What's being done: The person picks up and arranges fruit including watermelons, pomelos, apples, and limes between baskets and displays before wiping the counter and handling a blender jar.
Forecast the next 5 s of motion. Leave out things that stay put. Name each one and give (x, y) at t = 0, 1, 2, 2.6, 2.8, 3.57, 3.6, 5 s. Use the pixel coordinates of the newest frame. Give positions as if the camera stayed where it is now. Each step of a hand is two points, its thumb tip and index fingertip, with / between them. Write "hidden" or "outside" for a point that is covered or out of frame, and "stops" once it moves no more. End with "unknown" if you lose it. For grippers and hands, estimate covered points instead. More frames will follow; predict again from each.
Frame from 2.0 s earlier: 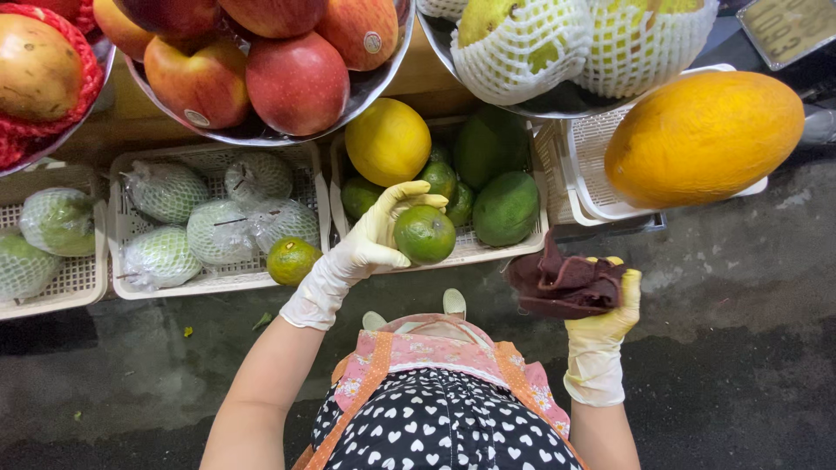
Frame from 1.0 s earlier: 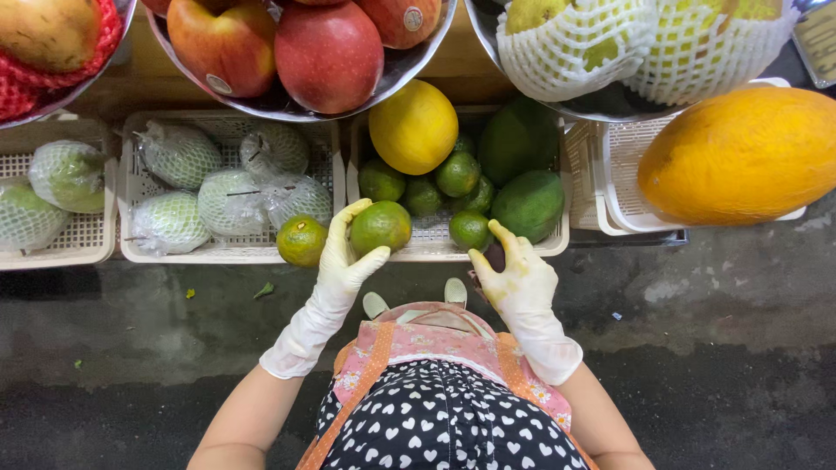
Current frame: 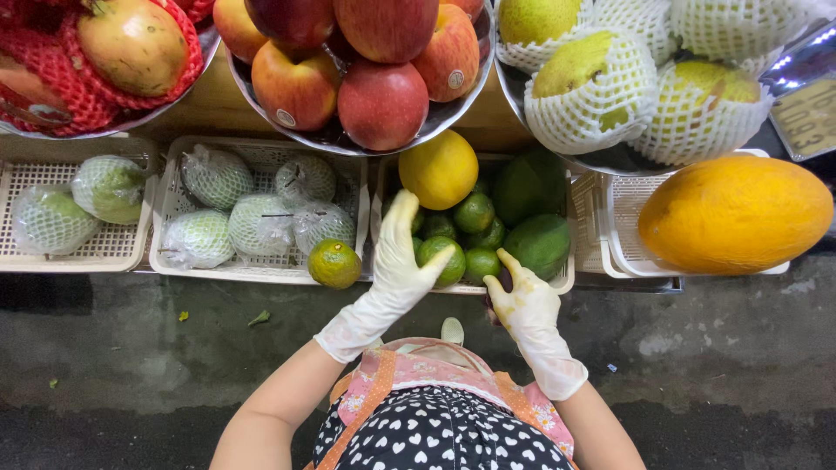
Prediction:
dark maroon cloth: (498, 295) (489, 287) (552, 281) (577, 289) (585, 291) (600, 283) (598, 282) (674, 296)
round yellow melon: (438, 168) (491, 150) (550, 187) (577, 172) (573, 169) (552, 166) (554, 166) (549, 180)
large oval yellow melon: (734, 213) (734, 213) (734, 213) (756, 172) (746, 189) (748, 195) (749, 196) (689, 223)
white plastic basket: (637, 219) (637, 219) (637, 219) (638, 186) (633, 186) (636, 190) (635, 189) (597, 218)
left hand: (453, 257)/(421, 206) (494, 199)/(471, 106) (553, 212)/(518, 144) (574, 214)/(536, 121) (572, 210)/(531, 118) (557, 197)/(513, 121) (557, 197)/(510, 119) (548, 213)/(508, 138)
right hand: (487, 279)/(502, 250) (474, 272)/(490, 232) (551, 259)/(587, 227) (606, 246)/(620, 234) (598, 248)/(611, 240) (594, 254)/(599, 248) (593, 257)/(595, 249) (741, 238)/(726, 231)

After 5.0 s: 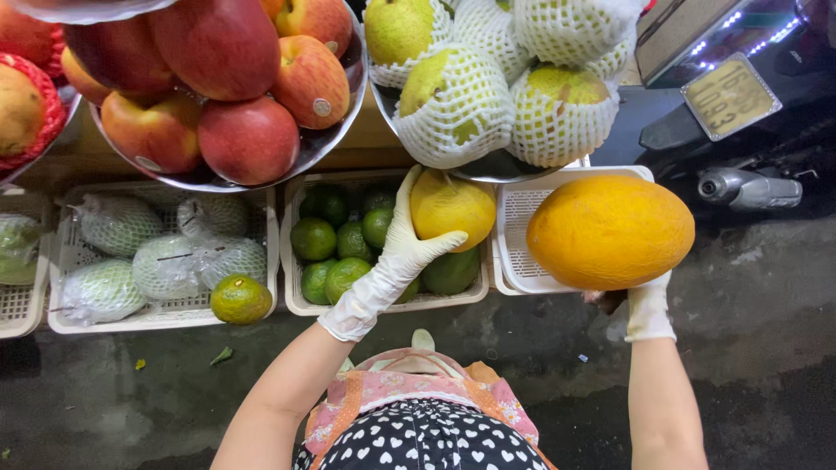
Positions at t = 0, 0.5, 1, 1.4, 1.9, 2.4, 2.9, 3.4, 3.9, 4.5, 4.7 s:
dark maroon cloth: (609, 300) (524, 359) (473, 324) (446, 315) (428, 342) (392, 360) (328, 351) (267, 342) (245, 342) stops
round yellow melon: (452, 209) (437, 201) (433, 205) (427, 253) stops
yellow-green orange: (242, 299) (242, 299) (242, 299) (242, 299) (329, 278) (355, 271) stops
large oval yellow melon: (610, 231) (612, 259) (612, 259) (612, 259) (612, 259) (612, 259) (612, 259) (612, 259) hidden hidden hidden
white plastic basket: (529, 232) (536, 262) stops
guava in foam net: (167, 266) (167, 266) (167, 266) (167, 266) (167, 266) (167, 266) (189, 301) (180, 289) (166, 311) stops
guava in foam net: (235, 261) (235, 261) (235, 261) (235, 261) (235, 261) (235, 261) (235, 261) (241, 308) (229, 306) (219, 309) (216, 306)
guava in foam net: (102, 291) (102, 291) (102, 291) (102, 291) (102, 291) (102, 291) (102, 291) (102, 291) (130, 321) (148, 302) (131, 297)
left hand: (462, 238)/(419, 168) (442, 229)/(416, 158) (438, 234)/(398, 161) (348, 275)/(304, 212) (364, 299)/(310, 242) (368, 307)/(339, 251) (215, 328)/(166, 272) (208, 308)/(189, 262) (174, 352)/(154, 275) (185, 304)/(191, 291) (195, 314)/(201, 305)
right hand: (660, 241)/(647, 235) (554, 309)/(531, 319) (505, 287)/(487, 280) (456, 285)/(457, 258) (430, 314)/(430, 291) (394, 320)/(391, 296) (221, 337)/(243, 263) (252, 299)/(269, 273) (248, 302)/(260, 286) (248, 309)/(258, 294) (247, 307)/(257, 295)

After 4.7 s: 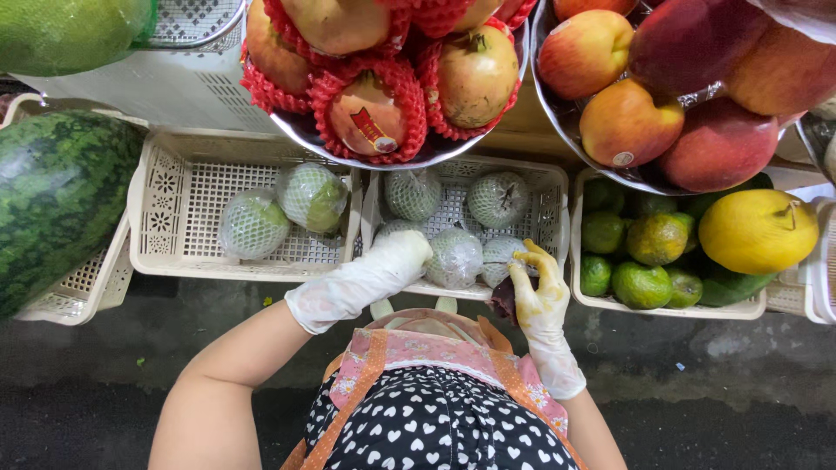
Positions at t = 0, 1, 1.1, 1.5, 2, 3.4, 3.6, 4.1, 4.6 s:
dark maroon cloth: (506, 299) (509, 308) (509, 312) (476, 304) (456, 311) (497, 330) (493, 334) (506, 360) (391, 338)
guava in foam net: (398, 240) (386, 268) stops
guava in foam net: (498, 200) (473, 208) (468, 205) (478, 201) stops
green guava in net and plastic: (313, 197) (313, 197) (313, 197) (322, 187) (370, 227) (419, 237) stops
green guava in net and plastic: (255, 223) (255, 223) (255, 223) (255, 223) (255, 223) (335, 235) (482, 268) (509, 252) (488, 247)
left hand: (423, 263)/(425, 256) (467, 210)/(465, 204) (456, 218)/(461, 193) (335, 220)/(301, 136) (366, 256)/(345, 179) (338, 269)/(322, 196) (464, 304)/(472, 225) (505, 281)/(521, 225) (286, 261)/(284, 247)
right hand: (513, 266)/(523, 256) (515, 270)/(524, 259) (513, 273)/(523, 256) (481, 266)/(488, 236) (466, 254)/(430, 251) (490, 308)/(496, 269) (497, 309)/(515, 261) (493, 323)/(492, 312) (367, 304)/(361, 293)

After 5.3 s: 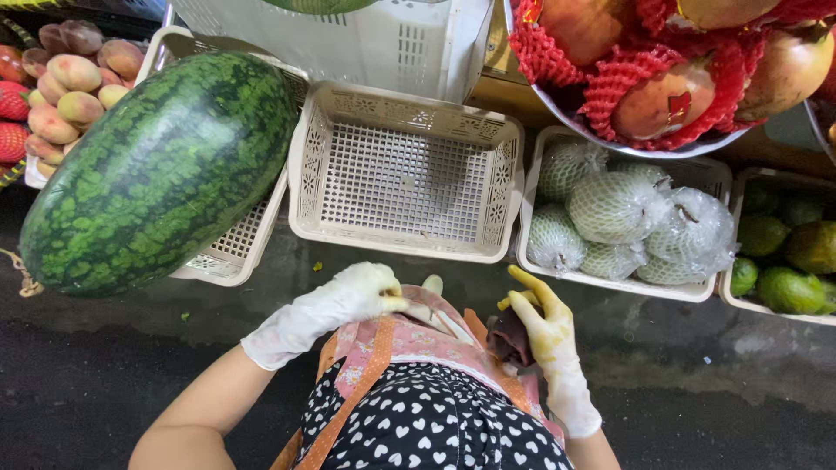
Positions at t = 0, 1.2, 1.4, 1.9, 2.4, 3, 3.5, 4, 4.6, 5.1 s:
dark maroon cloth: (512, 337) (261, 186) (241, 186) (242, 210) (122, 329) (210, 212) stops
oblong watermelon: (159, 174) (244, 238) (237, 243) (245, 223) (262, 208) (258, 236) (222, 263) (278, 261) (394, 259) (358, 245)
left hand: (399, 309)/(410, 294) (200, 314)/(125, 269) (191, 310)/(125, 265) (154, 290)/(81, 237) (231, 304)/(150, 213) (99, 281)/(136, 220) (66, 279)/(119, 224) (119, 266)/(188, 216) (239, 234)/(305, 184) (202, 183)/(306, 140)
right hand: (514, 294)/(512, 272) (298, 131)/(311, 136) (299, 132)/(302, 135) (308, 130)/(310, 140) (314, 274)/(317, 269) (332, 140)/(332, 151) (296, 137)/(283, 144) (408, 202)/(399, 136) (625, 276)/(560, 158) (507, 187)/(470, 174)

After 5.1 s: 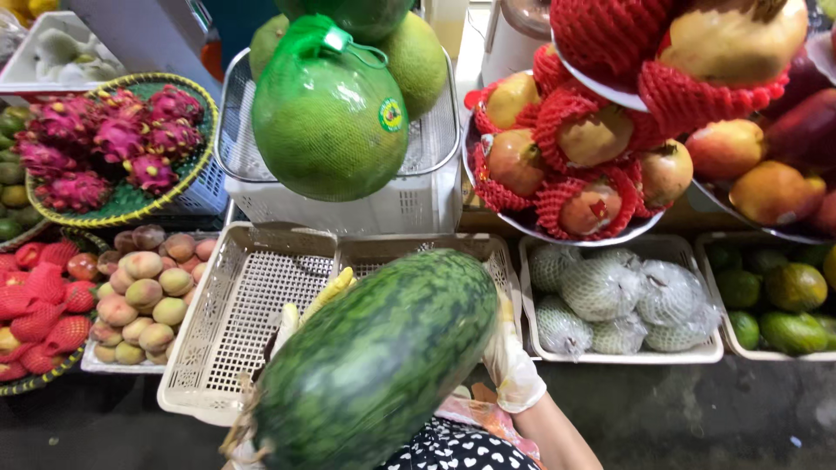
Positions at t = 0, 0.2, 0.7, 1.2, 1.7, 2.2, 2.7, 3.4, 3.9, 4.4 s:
dark maroon cloth: (272, 347) (272, 347) (272, 347) (272, 347) (272, 347) (272, 347) (272, 347) (272, 347) (272, 347) (132, 441)
oblong watermelon: (375, 359) (398, 354) (429, 322) (477, 332) (430, 311) (343, 317) (390, 333) (425, 317) (429, 299) (469, 322)
beige perforated basket: (248, 320) (248, 320) (248, 320) (248, 320) (248, 320) (248, 320) (248, 320) (248, 320) (248, 320) (232, 360)
left hand: (257, 336)/(326, 285) (277, 320)/(350, 273) (350, 285)/(389, 256) (409, 267)/(432, 258) (376, 273)/(410, 275) (313, 286)/(349, 277) (298, 299)/(337, 288) (333, 309)/(358, 296) (277, 347)/(278, 316) (244, 461)/(244, 404)
right hand: (492, 283)/(459, 278) (470, 300)/(437, 302) (479, 304)/(440, 308) (569, 298)/(511, 283) (519, 272)/(474, 257) (408, 278)/(396, 259) (477, 284)/(444, 298) (407, 348)/(415, 292) (245, 374)/(223, 333) (251, 414)/(229, 373)

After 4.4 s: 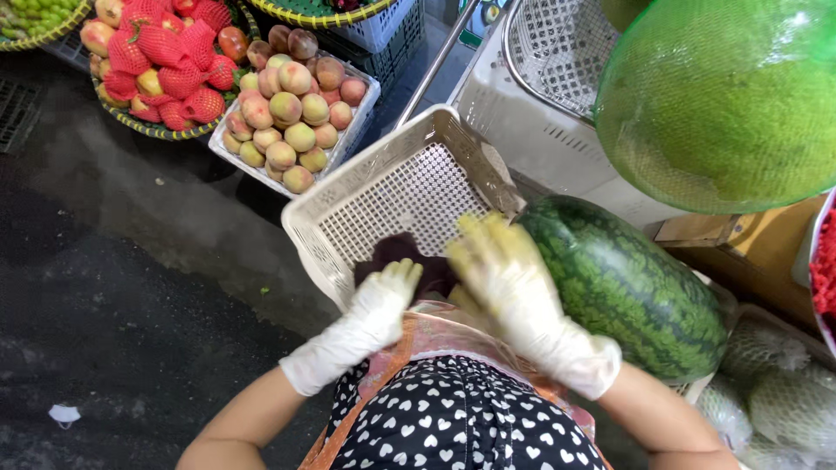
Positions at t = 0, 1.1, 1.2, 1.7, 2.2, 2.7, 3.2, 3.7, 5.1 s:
dark maroon cloth: (405, 265) (503, 305) (500, 312) (501, 377) (590, 398) (744, 443) hidden hidden hidden
beige perforated basket: (402, 215) (446, 193) (450, 191) (463, 221) (453, 215) (453, 215) (453, 215) (453, 215) (440, 160)
left hand: (396, 315)/(412, 264) (377, 240)/(402, 236) (379, 233)/(402, 233) (399, 271)/(426, 266) (546, 318)/(581, 283) (535, 186)/(551, 140) (504, 37)/(502, 22) outside (470, 250)/(500, 237)
right hand: (472, 290)/(473, 241) (531, 327)/(516, 317) (545, 336)/(526, 322) (541, 368)/(535, 353) (651, 440)/(644, 412) outside/(808, 445) (752, 233)/(740, 220) (697, 151)/(676, 143) (701, 190)/(692, 190)

